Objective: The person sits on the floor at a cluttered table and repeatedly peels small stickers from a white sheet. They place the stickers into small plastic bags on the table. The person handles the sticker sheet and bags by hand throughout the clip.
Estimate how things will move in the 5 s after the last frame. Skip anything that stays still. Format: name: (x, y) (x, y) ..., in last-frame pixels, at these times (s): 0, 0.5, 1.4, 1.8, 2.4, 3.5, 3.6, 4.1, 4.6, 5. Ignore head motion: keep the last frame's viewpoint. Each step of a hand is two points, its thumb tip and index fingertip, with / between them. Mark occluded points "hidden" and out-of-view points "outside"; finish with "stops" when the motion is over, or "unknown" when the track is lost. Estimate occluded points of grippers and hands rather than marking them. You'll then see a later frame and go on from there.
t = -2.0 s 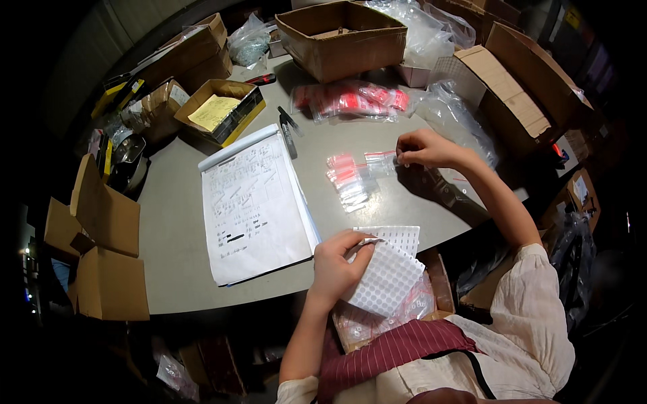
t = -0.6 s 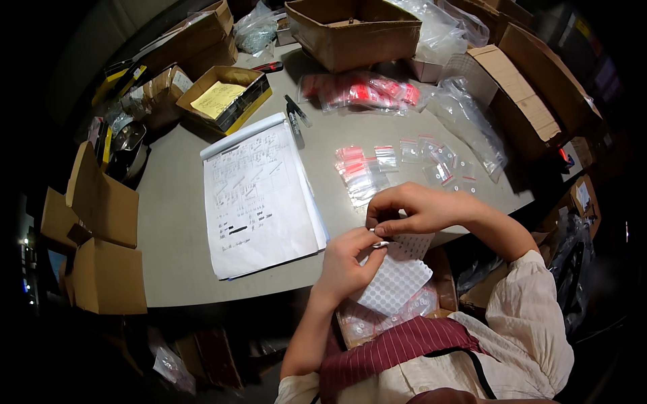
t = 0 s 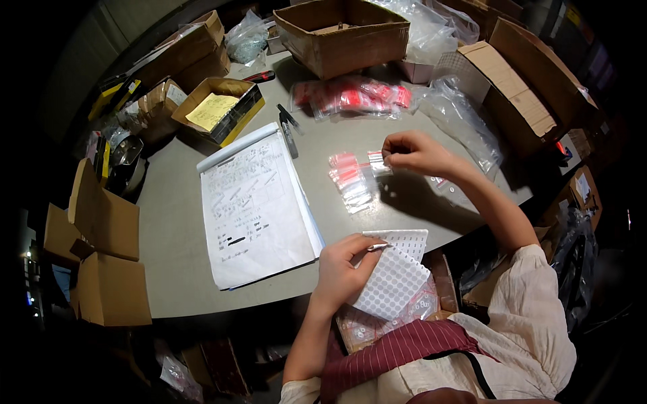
white sticker sheet: (391, 273) (390, 272) (389, 271) (386, 266) (382, 256) (388, 250) (390, 251) stops
bunch of stickered zip bags: (442, 182) (442, 182) (442, 182) (442, 182) (429, 164) (442, 167) stops
left hand: (376, 252)/(382, 242) (376, 251)/(380, 241) (372, 248)/(375, 239) (364, 243)/(366, 234) (352, 247)/(353, 236) (362, 231)/(364, 230) (363, 231)/(365, 233) (363, 235)/(364, 233) stops
right hand: (388, 167)/(391, 166) (387, 163)/(395, 146) (399, 166)/(375, 147) (408, 208)/(391, 186) (403, 188)/(405, 144) (453, 201)/(451, 190) (458, 197)/(455, 188) (455, 183)/(455, 172) (466, 186)/(464, 172) (423, 236)/(425, 225)

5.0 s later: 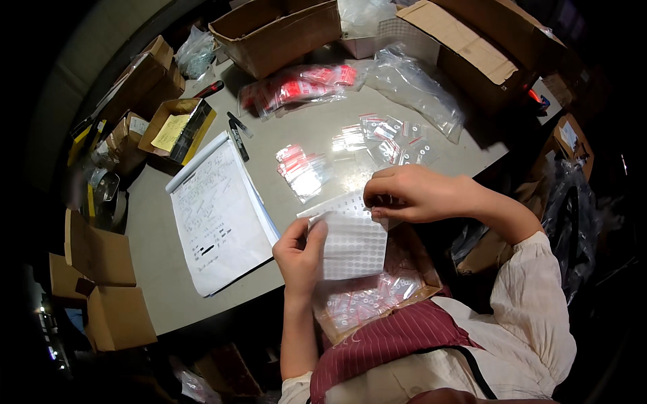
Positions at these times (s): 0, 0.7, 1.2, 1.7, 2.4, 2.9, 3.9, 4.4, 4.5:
right hand: (380, 215)/(382, 201) (405, 156)/(399, 146) (424, 137)/(413, 130) (402, 125)/(396, 114) (397, 124)/(397, 110) (353, 217)/(351, 201) (371, 161)/(369, 155) (386, 145)/(386, 132) (387, 143)/(389, 129)

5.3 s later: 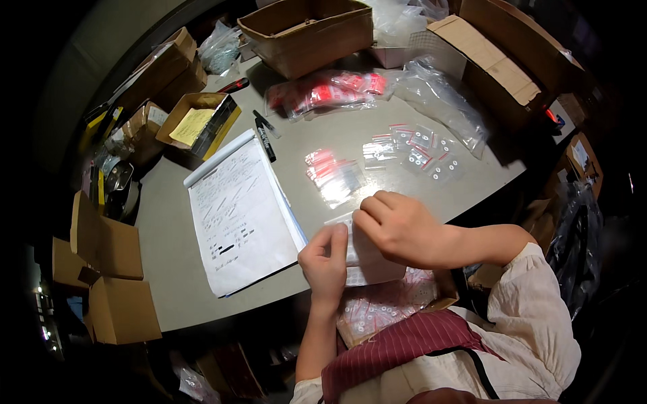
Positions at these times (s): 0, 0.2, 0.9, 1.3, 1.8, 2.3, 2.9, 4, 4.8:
white sticker sheet: (368, 255) (375, 256) (383, 250) (383, 247) (382, 245) (379, 252) (381, 248) stops
small red-striped zip bag: hidden hidden hidden hidden hidden hidden (401, 134) (388, 126) (393, 119)
right hand: (377, 236)/(365, 219) (377, 234)/(371, 220) (374, 158)/(376, 151) (370, 143)/(372, 131) (384, 140)/(380, 132) (359, 222)/(354, 210) (402, 135)/(401, 127) (391, 130)/(384, 117) (391, 120)/(386, 115)

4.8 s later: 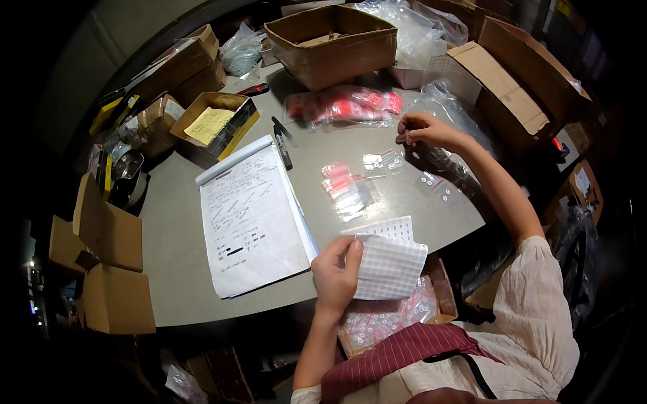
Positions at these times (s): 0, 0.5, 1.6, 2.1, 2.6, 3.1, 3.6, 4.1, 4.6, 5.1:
white sticker sheet: (389, 261) (389, 261) (383, 259) (382, 258) (383, 261) (383, 259) (356, 258) (322, 272) (275, 318) (357, 280)
bunch of stickered zip bags: (427, 172) (427, 172) (427, 172) (427, 172) (427, 172) (427, 172) (433, 169) (412, 161) (413, 268) hidden
left hand: (357, 245)/(357, 242) (357, 245)/(357, 242) (349, 246)/(350, 244) (348, 244)/(349, 243) (349, 245)/(348, 243) (347, 246)/(347, 243) (309, 251)/(314, 243) (277, 258)/(290, 248) (243, 280)/(256, 263) (309, 271)/(311, 264)
right hand: (404, 140)/(400, 135) (402, 149)/(399, 137) (422, 253)/(425, 236) (437, 209)/(437, 199) (437, 154)/(437, 150) (433, 159)/(437, 147) (432, 213)/(442, 155) (391, 196)/(373, 160) (420, 292)/(398, 267) (415, 232)/(405, 220)

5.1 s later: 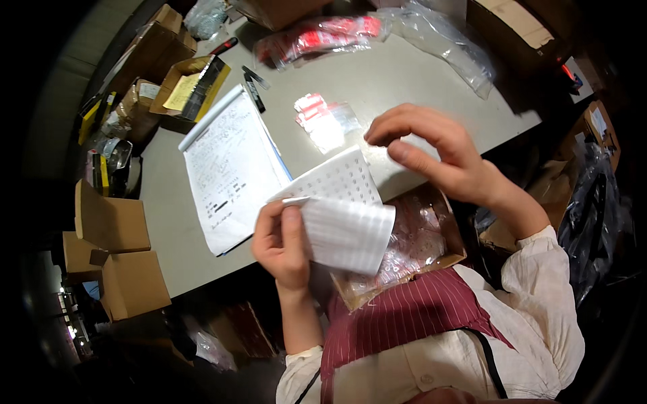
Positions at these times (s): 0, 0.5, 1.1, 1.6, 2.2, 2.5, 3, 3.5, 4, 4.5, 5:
white sticker sheet: (342, 217) (347, 205) (357, 221) (358, 218) (348, 209) (344, 209) (351, 202) stops
small red-striped zip bag: hidden hidden hidden hidden hidden hidden (336, 118) (351, 110) (364, 105) stops
left hand: (287, 212)/(289, 205) (311, 201)/(310, 194) (332, 205)/(328, 190) (327, 193)/(325, 185) (323, 184)/(320, 180) (318, 181)/(317, 178) (319, 177)/(318, 179) (320, 182)/(318, 178) stops
right hand: (394, 156)/(381, 144) (359, 200)/(359, 175) (368, 191)/(351, 174) (374, 185)/(374, 170) (382, 169)/(373, 161) (382, 187)/(365, 181) (354, 113)/(356, 107) (353, 108)/(352, 98) (384, 92)/(400, 84) (406, 106)/(410, 82) (384, 158)/(373, 141)

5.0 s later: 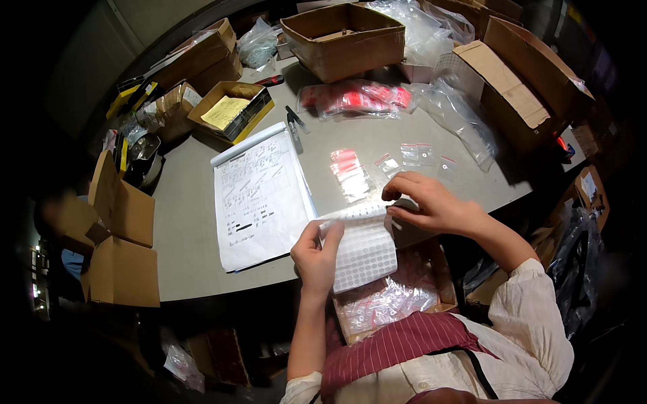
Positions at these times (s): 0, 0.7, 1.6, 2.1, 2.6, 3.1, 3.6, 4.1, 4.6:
small red-striped zip bag: hidden hidden hidden hidden hidden (379, 175) (382, 170) (393, 169) (391, 170)
left hand: (339, 226)/(336, 225) (342, 228)/(340, 226) (344, 228)/(341, 223) (343, 227)/(341, 223) (343, 226)/(340, 223) (342, 227)/(340, 223) (344, 225)/(341, 219) (348, 227)/(347, 221) (340, 227)/(349, 222)
right hand: (400, 212)/(393, 198) (413, 150)/(414, 141) (375, 227)/(366, 212) (380, 221)/(370, 211) (397, 163)/(400, 153) (393, 178)/(387, 168) (386, 167)/(386, 157) (396, 190)/(387, 175) (379, 179)/(368, 169)

